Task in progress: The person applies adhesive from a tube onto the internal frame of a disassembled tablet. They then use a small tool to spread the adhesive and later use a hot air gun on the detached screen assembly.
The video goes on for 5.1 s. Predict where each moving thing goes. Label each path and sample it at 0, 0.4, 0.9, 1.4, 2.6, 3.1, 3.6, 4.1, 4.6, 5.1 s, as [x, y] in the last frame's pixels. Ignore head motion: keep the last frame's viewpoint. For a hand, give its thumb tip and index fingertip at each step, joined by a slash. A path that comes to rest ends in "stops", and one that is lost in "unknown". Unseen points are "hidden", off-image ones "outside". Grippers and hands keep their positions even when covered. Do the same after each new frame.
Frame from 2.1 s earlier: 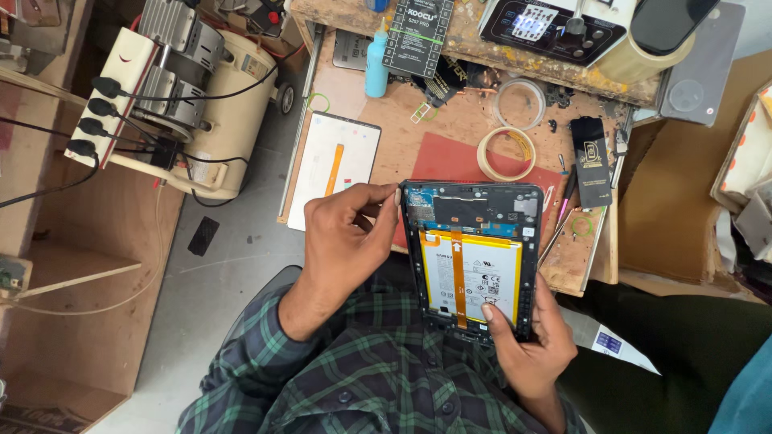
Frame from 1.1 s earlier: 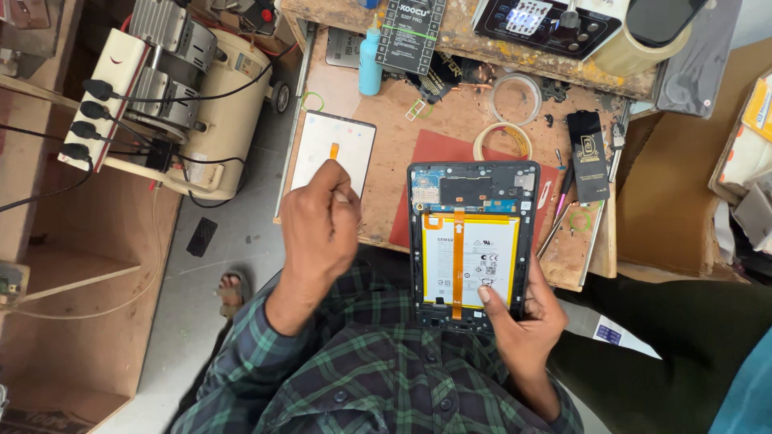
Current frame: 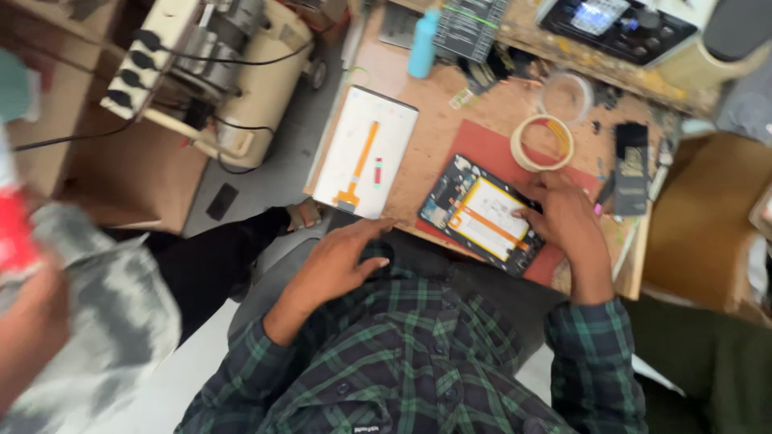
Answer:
red and white adhesive tube: [12, 211] [12, 211] [312, 144] [538, 264] [621, 289] [615, 263] [536, 193] [510, 181] stops
small white tube cap: hidden hidden [297, 57] [444, 253] [440, 165] [439, 155] [438, 145] stops
left hand: [381, 263]/[387, 226] [288, 200]/[287, 193] [324, 197]/[330, 211] [451, 260]/[456, 245] [436, 172]/[440, 162] [447, 163]/[450, 145] [456, 290]/[474, 233] [455, 300]/[471, 236] [454, 302]/[470, 235] unknown
right hand: [516, 215]/[519, 188] [396, 186]/[383, 156] [408, 204]/[393, 160] [531, 276]/[523, 247] [620, 302]/[599, 258] [624, 282]/[586, 244] [518, 195]/[512, 172] [501, 190]/[500, 176] stops

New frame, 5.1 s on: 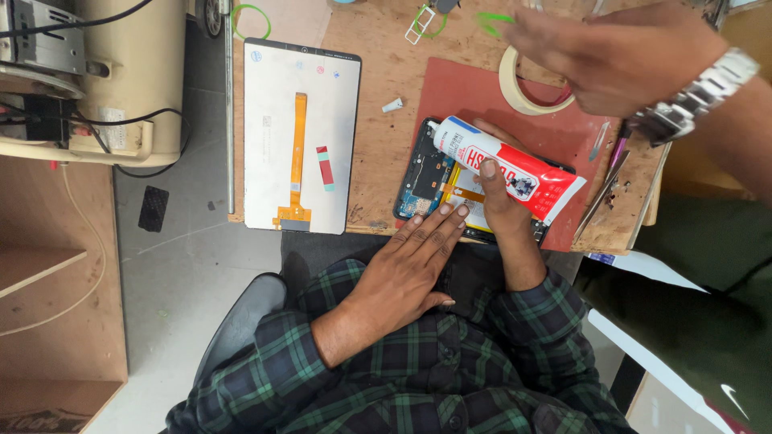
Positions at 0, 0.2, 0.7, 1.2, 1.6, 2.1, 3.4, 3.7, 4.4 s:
right hand: [487, 158]/[485, 126] [485, 160]/[482, 128] [485, 162]/[482, 132] [484, 165]/[480, 133] [483, 165]/[479, 135] [482, 166]/[477, 139] [482, 173]/[472, 148] stops

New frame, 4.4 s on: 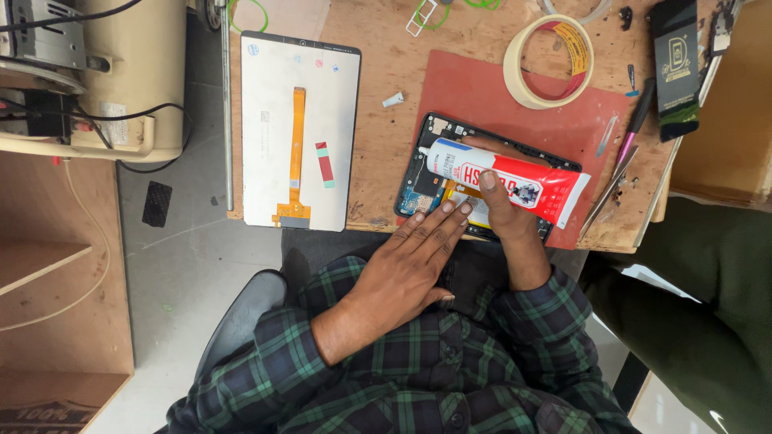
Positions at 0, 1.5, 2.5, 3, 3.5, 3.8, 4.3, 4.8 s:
red and white adhesive tube: [507, 180] [502, 188] [499, 193] [500, 193] [498, 197] [496, 199] [494, 202] [492, 204]
right hand: [483, 172]/[474, 144] [478, 181]/[468, 153] [475, 189]/[462, 158] [475, 190]/[463, 160] [472, 196]/[459, 165] [471, 200]/[457, 168] [468, 204]/[454, 170] [465, 207]/[451, 174]

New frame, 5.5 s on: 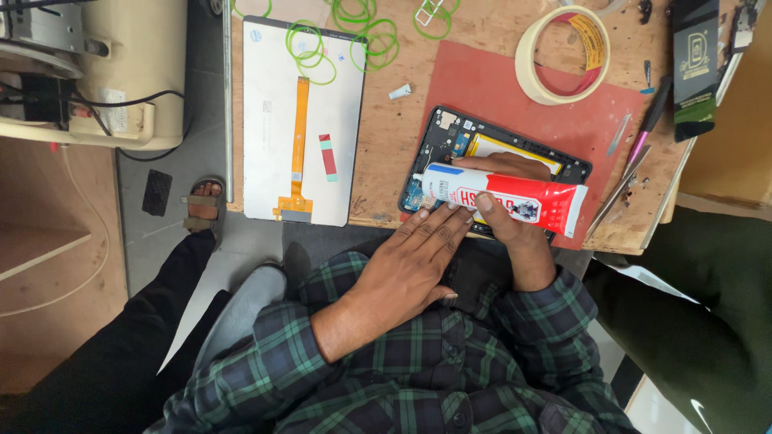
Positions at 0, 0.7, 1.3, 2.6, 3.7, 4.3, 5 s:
red and white adhesive tube: [503, 198] [503, 196] [497, 201] [496, 211] [496, 213] [493, 213] [488, 217]
right hand: [476, 198]/[462, 161] [476, 198]/[463, 161] [471, 205]/[456, 172] [468, 208]/[456, 175] [470, 213]/[455, 179] [465, 213]/[450, 180] [462, 221]/[448, 186]

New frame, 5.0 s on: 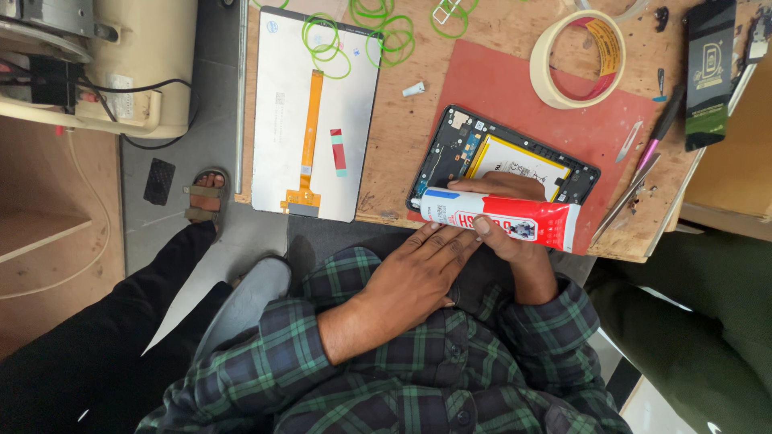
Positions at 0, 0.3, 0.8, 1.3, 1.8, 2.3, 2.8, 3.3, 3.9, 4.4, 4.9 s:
red and white adhesive tube: [498, 217] [498, 217] [496, 219] [498, 219] [497, 218] [505, 202] [512, 198] [517, 196] [528, 200] [536, 200] [545, 203]
left hand: [450, 307]/[475, 236] [450, 307]/[476, 236] [451, 307]/[475, 236] [449, 307]/[477, 236] [449, 307]/[475, 236] [450, 304]/[477, 236] [449, 294]/[474, 264] [451, 289]/[467, 242] [439, 275]/[439, 242] [441, 284]/[450, 226] [445, 285]/[455, 221]
right hand: [472, 220]/[458, 185] [473, 221]/[458, 187] [473, 223]/[456, 188] [472, 222]/[456, 188] [473, 222]/[457, 188] [478, 211]/[461, 185] [482, 206]/[468, 182] [486, 204]/[472, 185] [495, 206]/[483, 187] [507, 206]/[495, 188] [515, 208]/[503, 192]

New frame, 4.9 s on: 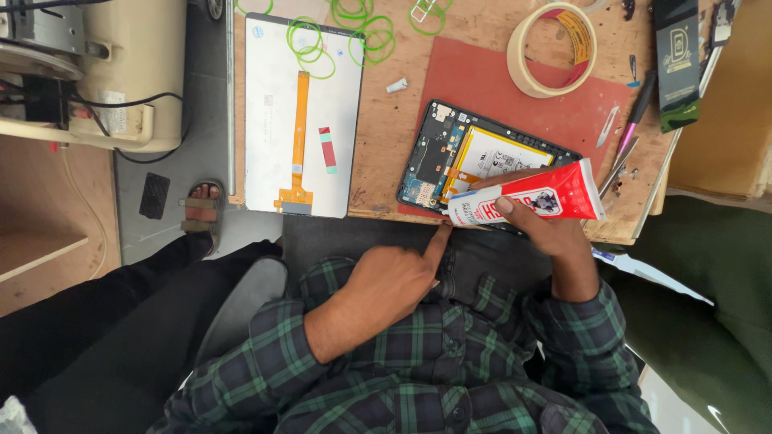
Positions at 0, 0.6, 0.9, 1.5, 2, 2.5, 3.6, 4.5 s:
red and white adhesive tube: [526, 198] [532, 201] [538, 202] [549, 209] [559, 212] [573, 216] [599, 225] [613, 226]
right hand: [498, 204]/[486, 190] [505, 207]/[493, 193] [510, 209]/[499, 195] [523, 212]/[511, 198] [533, 217]/[521, 200] [545, 220]/[533, 205] [575, 226]/[566, 212] [591, 227]/[587, 217]

